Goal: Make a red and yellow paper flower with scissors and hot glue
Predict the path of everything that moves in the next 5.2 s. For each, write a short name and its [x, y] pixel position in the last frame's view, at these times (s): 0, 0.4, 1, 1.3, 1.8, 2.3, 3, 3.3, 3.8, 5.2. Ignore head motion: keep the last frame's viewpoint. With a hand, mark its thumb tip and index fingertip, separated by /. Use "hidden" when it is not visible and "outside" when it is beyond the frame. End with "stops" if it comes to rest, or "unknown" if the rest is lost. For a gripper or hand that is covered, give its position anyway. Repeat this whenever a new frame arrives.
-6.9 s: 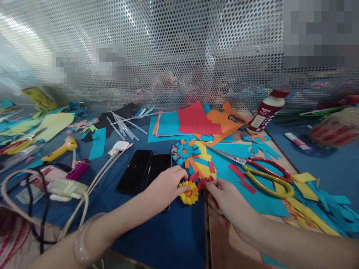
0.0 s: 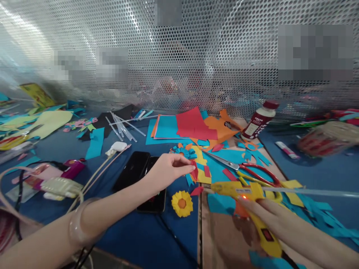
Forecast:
yellow paper flower: [182, 203] [182, 203] [183, 206] [185, 209] [198, 215] [199, 217] [199, 220] [199, 220] [198, 222] [200, 228]
red paper petal: [194, 170] [198, 183] [208, 195] [208, 193] [205, 194] [204, 195] [204, 197] [204, 198] [204, 201] [216, 230]
yellow hot glue gun: [247, 197] [252, 214] [267, 258] stops
left hand: [196, 167]/[193, 169] [199, 180]/[198, 183] [186, 203]/[179, 193] [187, 202]/[182, 196] [200, 212]/[194, 192] [202, 214]/[196, 189] [202, 215]/[200, 191] [201, 215]/[202, 189] [200, 216]/[202, 191] [195, 223]/[209, 211]

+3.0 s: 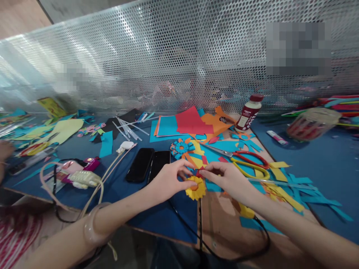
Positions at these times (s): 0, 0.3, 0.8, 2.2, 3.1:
red paper petal: [199, 173] [199, 174] [199, 176] [205, 188] [208, 201]
left hand: [197, 185]/[196, 169] [196, 186]/[198, 168] [196, 186]/[197, 170] [191, 187]/[198, 175] [193, 194]/[200, 192]
right hand: [201, 170]/[202, 177] [202, 171]/[202, 178] [202, 172]/[202, 179] [212, 188]/[206, 187] [217, 199]/[203, 191]

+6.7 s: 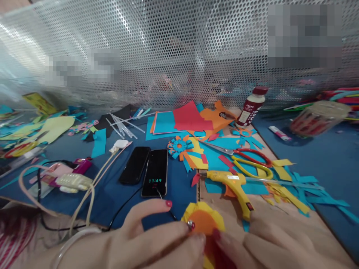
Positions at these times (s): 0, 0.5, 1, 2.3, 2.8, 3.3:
yellow paper flower: [203, 224] [205, 251] [176, 190] [172, 191] stops
red paper petal: [216, 253] [197, 221] [186, 202] [184, 194] stops
red paper petal: [195, 179] [195, 179] [195, 179] [198, 181] [182, 157] [189, 164]
yellow hot glue gun: [233, 183] [233, 183] [233, 183] [233, 182] [248, 170] [292, 167]
left hand: [181, 256]/[198, 258] [168, 247]/[196, 261] [169, 205]/[179, 202] [199, 179]/[192, 178] [181, 159]/[180, 155] [191, 163]/[189, 160]

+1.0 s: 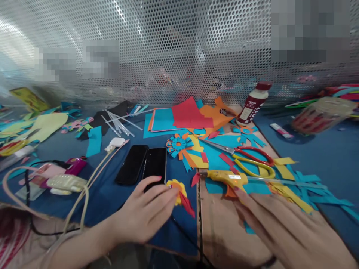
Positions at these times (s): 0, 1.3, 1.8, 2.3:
red paper petal: [187, 205] [184, 195] stops
red paper petal: [195, 179] [199, 181] [182, 157] [191, 164]
yellow hot glue gun: [233, 180] [235, 182] [254, 170] [304, 168]
left hand: [169, 208]/[179, 205] [200, 178]/[192, 177] [181, 158]/[180, 153] [193, 163]/[190, 160]
right hand: [263, 233]/[234, 210] [247, 198]/[259, 206] [271, 198]/[264, 188] [274, 195]/[270, 188]

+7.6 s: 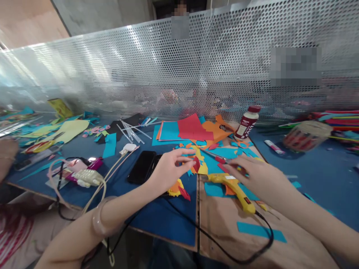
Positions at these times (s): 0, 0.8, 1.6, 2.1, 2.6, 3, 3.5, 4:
yellow paper flower: [175, 188] [175, 187] [191, 172] [201, 175] [204, 175] stops
red paper petal: [185, 194] [185, 195] [193, 157] [205, 158] [207, 160] stops
red paper petal: [196, 164] [209, 174] [220, 164] [218, 165] stops
left hand: [195, 162]/[196, 153] [180, 196]/[184, 176] [195, 172]/[196, 171] [207, 175]/[207, 172] [210, 176]/[208, 174] stops

